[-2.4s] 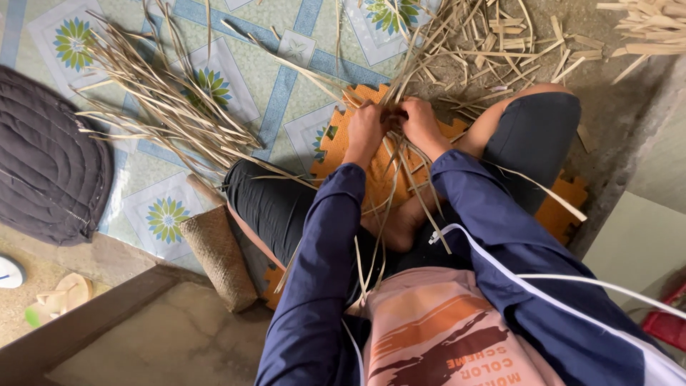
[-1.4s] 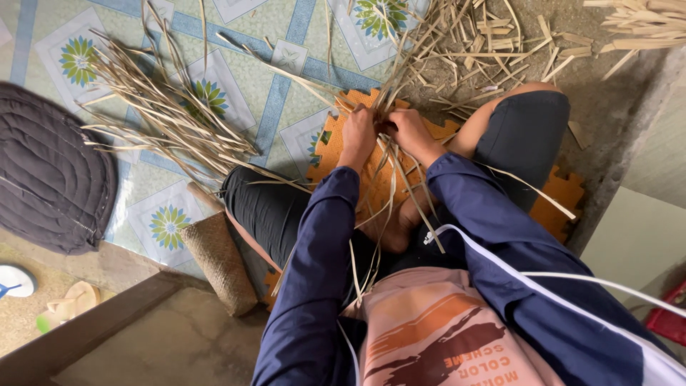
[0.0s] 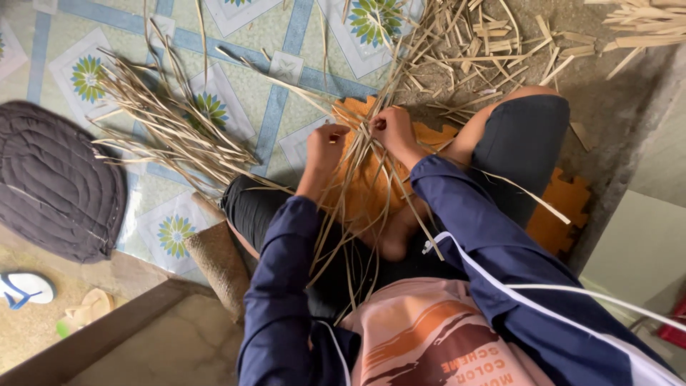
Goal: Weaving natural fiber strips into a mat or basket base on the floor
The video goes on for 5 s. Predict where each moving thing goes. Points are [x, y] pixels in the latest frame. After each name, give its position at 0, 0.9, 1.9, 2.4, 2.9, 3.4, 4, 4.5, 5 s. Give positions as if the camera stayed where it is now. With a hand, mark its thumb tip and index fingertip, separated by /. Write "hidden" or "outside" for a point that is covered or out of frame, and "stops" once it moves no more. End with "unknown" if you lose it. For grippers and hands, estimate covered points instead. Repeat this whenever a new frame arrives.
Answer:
partly woven fiber strip base: [362, 132] [366, 132] [375, 127] [375, 122] [373, 123] [376, 123] [374, 123] [374, 123] [370, 127]
left hand: [344, 135]/[349, 126] [368, 143]/[352, 124] [368, 113]/[369, 108] [368, 114]/[371, 111] [372, 113]/[378, 118] [373, 116]/[377, 113] [373, 119]/[375, 120] [368, 122]/[369, 125] [364, 119]/[365, 111]
right hand: [367, 133]/[367, 128] [362, 131]/[370, 126] [373, 139]/[380, 121] [370, 132]/[375, 118] [373, 123]/[376, 122] [374, 122]/[378, 119] [373, 123]/[376, 119] [376, 118]/[377, 117] [368, 128]/[376, 117]

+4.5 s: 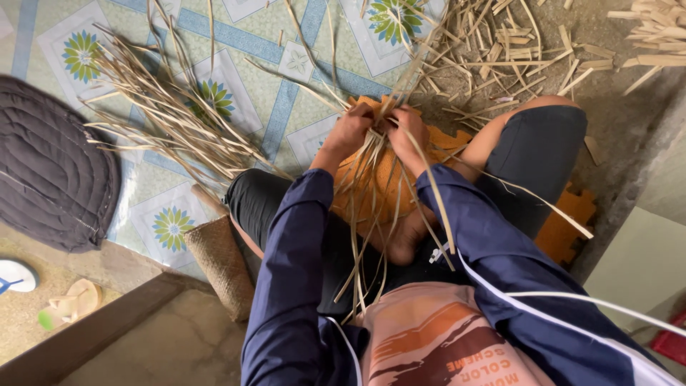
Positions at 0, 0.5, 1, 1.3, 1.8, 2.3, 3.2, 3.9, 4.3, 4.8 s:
partly woven fiber strip base: [378, 124] [375, 128] [378, 131] [380, 127] [384, 131] [382, 128] [390, 128] [392, 134] [390, 133] [386, 132]
left hand: [372, 122]/[373, 126] [368, 119]/[370, 111] [369, 125]/[367, 121] [374, 122]/[376, 119] [384, 127]/[380, 120] [387, 135]/[384, 124] [389, 145]/[386, 133] [390, 152]/[385, 131] [386, 146]/[381, 128] [382, 149]/[379, 137]
right hand: [381, 120]/[383, 119] [373, 129]/[382, 119] [379, 134]/[385, 121] [374, 138]/[385, 108] [383, 135]/[384, 113] [388, 111]/[393, 102] [406, 134]/[396, 124] [402, 139]/[393, 129] [406, 137]/[399, 130] [407, 130]/[395, 123]

